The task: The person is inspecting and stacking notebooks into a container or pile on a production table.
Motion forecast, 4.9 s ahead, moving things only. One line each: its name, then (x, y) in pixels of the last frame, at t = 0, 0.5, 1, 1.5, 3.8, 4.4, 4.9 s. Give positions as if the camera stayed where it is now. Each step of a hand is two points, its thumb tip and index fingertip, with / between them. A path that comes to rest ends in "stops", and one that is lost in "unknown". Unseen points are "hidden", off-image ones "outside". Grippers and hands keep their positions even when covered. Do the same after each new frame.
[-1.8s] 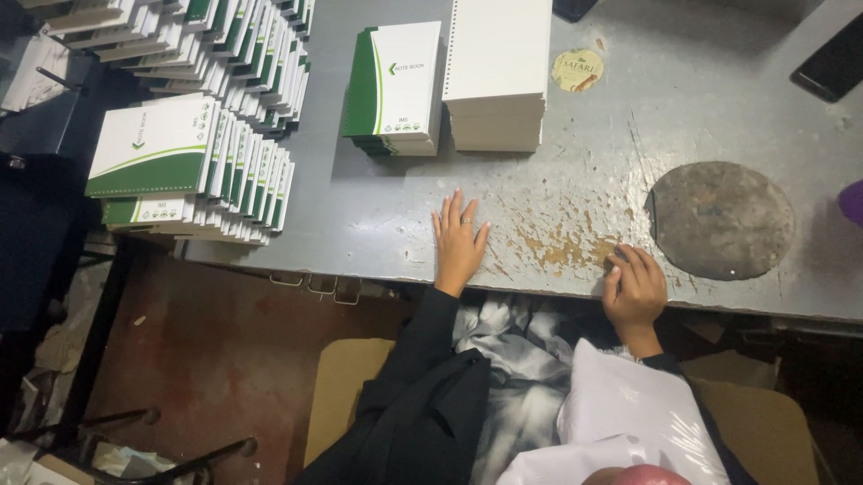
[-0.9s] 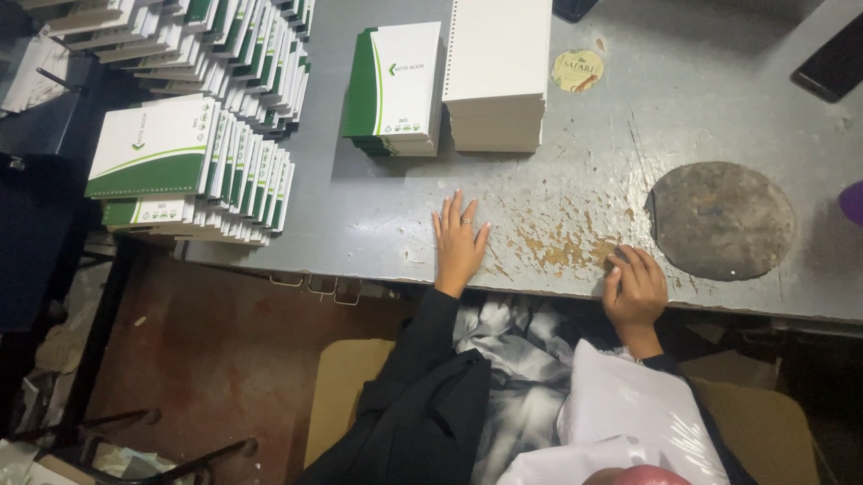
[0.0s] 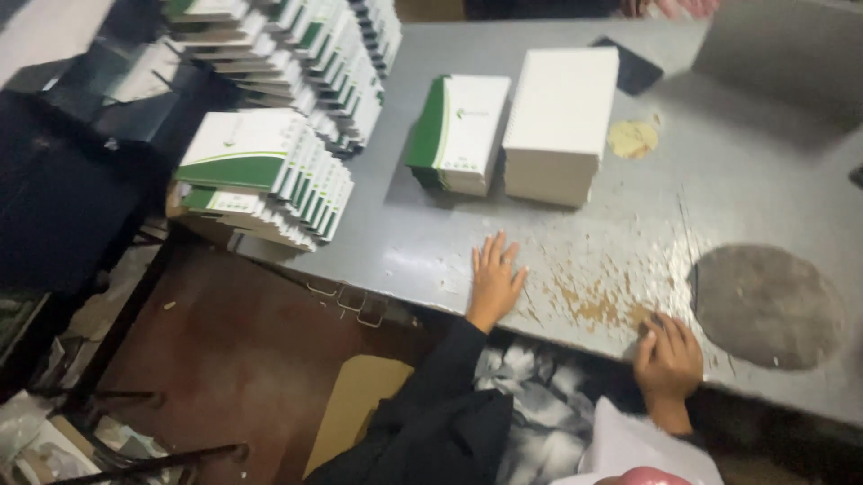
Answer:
left hand: (526, 270)/(517, 246) (522, 270)/(513, 246) (523, 268)/(513, 245) (521, 268)/(511, 244) (271, 224)/(279, 216) (58, 178)/(77, 180) (53, 206)/(71, 211)

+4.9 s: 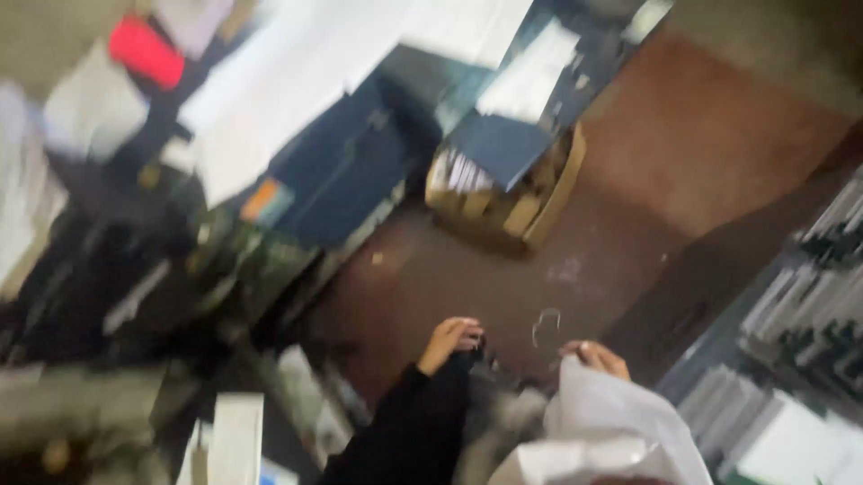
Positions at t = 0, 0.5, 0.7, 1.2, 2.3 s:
left hand: (472, 315)/(478, 316) (569, 180)/(577, 182) (628, 105)/(633, 110) outside outside
right hand: (576, 336)/(563, 339) (643, 175)/(633, 182) (692, 105)/(682, 112) outside outside

